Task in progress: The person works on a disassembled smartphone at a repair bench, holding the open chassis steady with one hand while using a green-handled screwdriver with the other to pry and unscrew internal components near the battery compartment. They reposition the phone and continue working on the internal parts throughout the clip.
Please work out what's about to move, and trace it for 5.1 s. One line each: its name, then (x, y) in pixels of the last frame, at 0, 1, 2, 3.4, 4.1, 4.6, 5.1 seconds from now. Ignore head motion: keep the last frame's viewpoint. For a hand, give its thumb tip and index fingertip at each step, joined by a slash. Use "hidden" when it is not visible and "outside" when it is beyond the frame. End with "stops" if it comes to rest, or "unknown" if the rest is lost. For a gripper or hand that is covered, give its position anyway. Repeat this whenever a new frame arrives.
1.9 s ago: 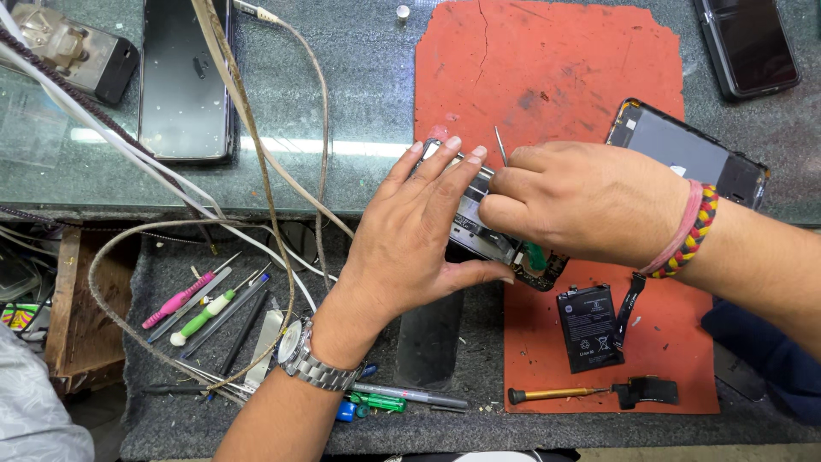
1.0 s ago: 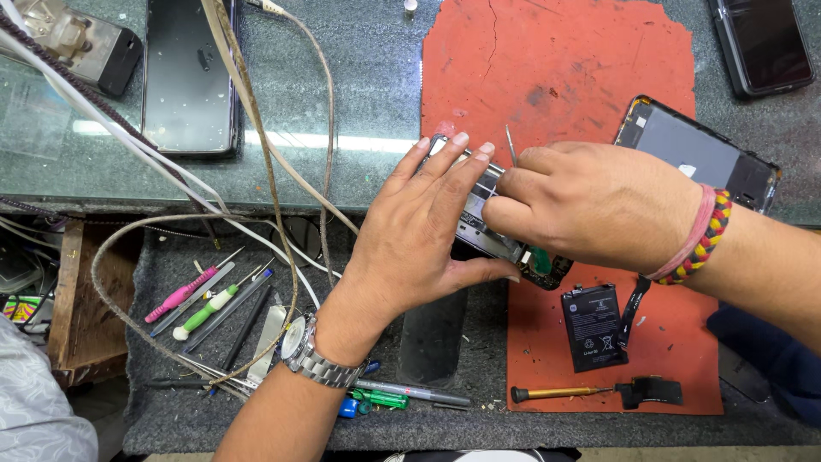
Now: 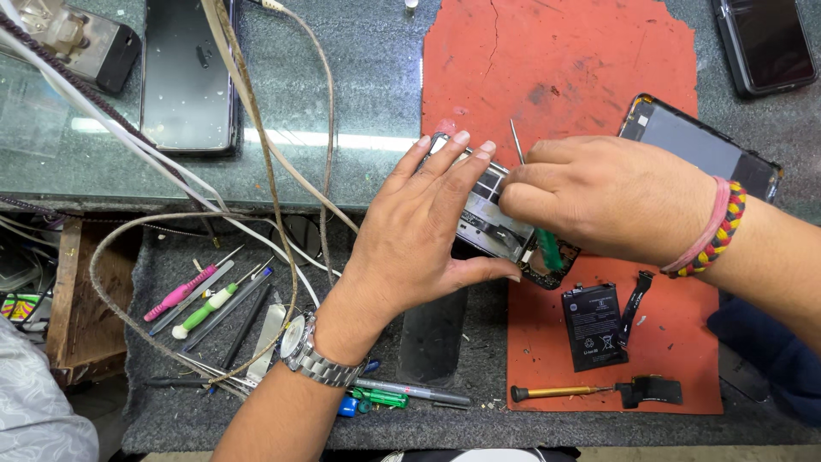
green-handled screwdriver: (543, 232) (537, 222) (605, 193) (534, 229) (543, 217) (548, 210) (553, 226)
right hand: (545, 225)/(530, 207) (536, 205)/(513, 181) (568, 200)/(590, 187) (527, 213)/(515, 191) (544, 219)/(523, 198) (550, 232)/(534, 197) (539, 250)/(538, 218)

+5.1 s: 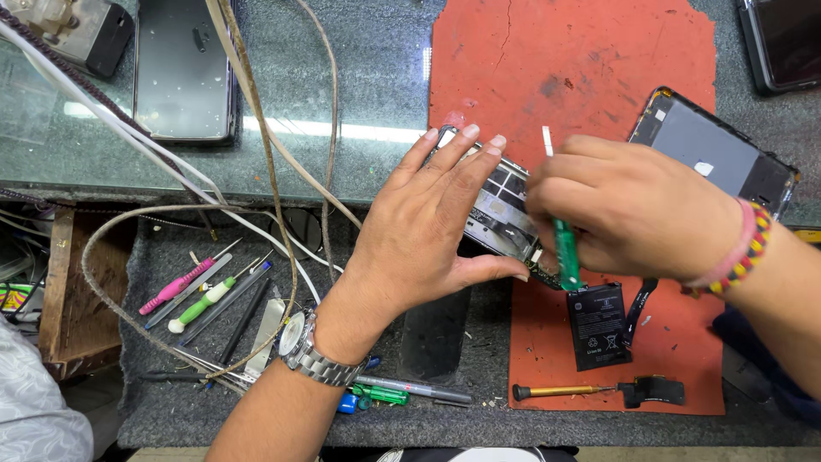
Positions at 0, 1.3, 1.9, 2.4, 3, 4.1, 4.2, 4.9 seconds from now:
green-handled screwdriver: (561, 223) (640, 228) (641, 241) (623, 240) (641, 232) (632, 228) (630, 229) (638, 220)
left hand: (522, 282)/(494, 142) (520, 284)/(501, 168) (518, 281)/(498, 171) stops
right hand: (545, 248)/(546, 216) (599, 223)/(625, 216) (603, 239)/(631, 228) (587, 248)/(615, 234) (599, 232)/(628, 223) (596, 230)/(621, 222) (594, 232)/(617, 223) (607, 220)/(634, 214)

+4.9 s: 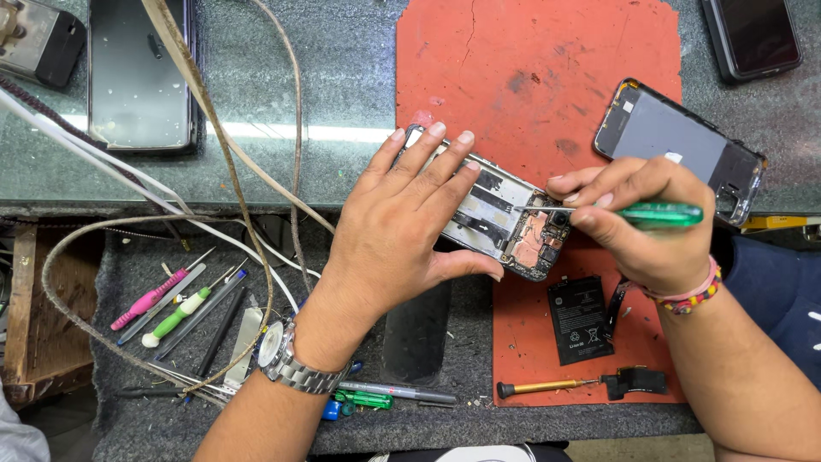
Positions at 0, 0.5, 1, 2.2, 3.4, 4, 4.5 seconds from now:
green-handled screwdriver: (613, 213) (605, 216) (605, 218) (611, 218) (612, 216) (618, 232) (591, 233)
left hand: (499, 275)/(468, 169) (497, 274)/(466, 169) (496, 274)/(467, 168) (496, 274)/(467, 168) (486, 274)/(468, 169) (488, 262)/(462, 161) (485, 272)/(455, 171)
right hand: (583, 213)/(609, 207) (573, 221)/(597, 209) (573, 224)/(596, 214) (575, 220)/(599, 216) (591, 214)/(611, 206) (587, 229)/(572, 242) (564, 232)/(538, 249)

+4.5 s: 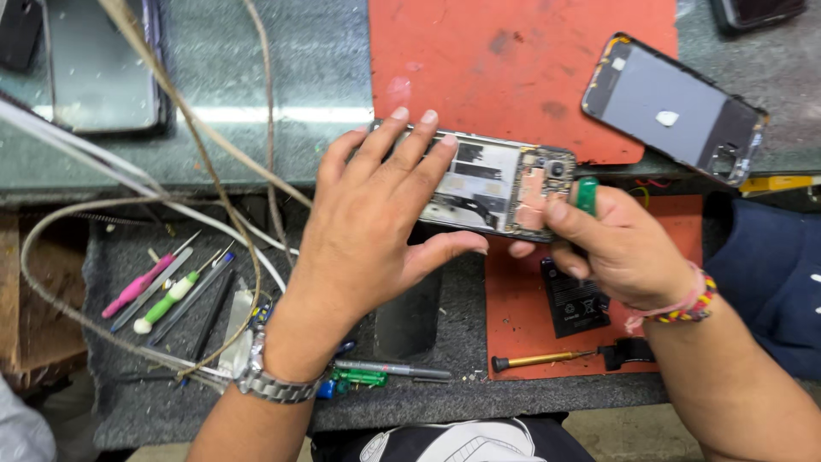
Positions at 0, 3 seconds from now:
open smartphone chassis: (468, 181) (444, 262)
green-handled screwdriver: (586, 203) (595, 243)
left hand: (475, 246)/(439, 142) (517, 418)/(526, 367)
right hand: (558, 203)/(533, 222) (570, 227)/(553, 247)

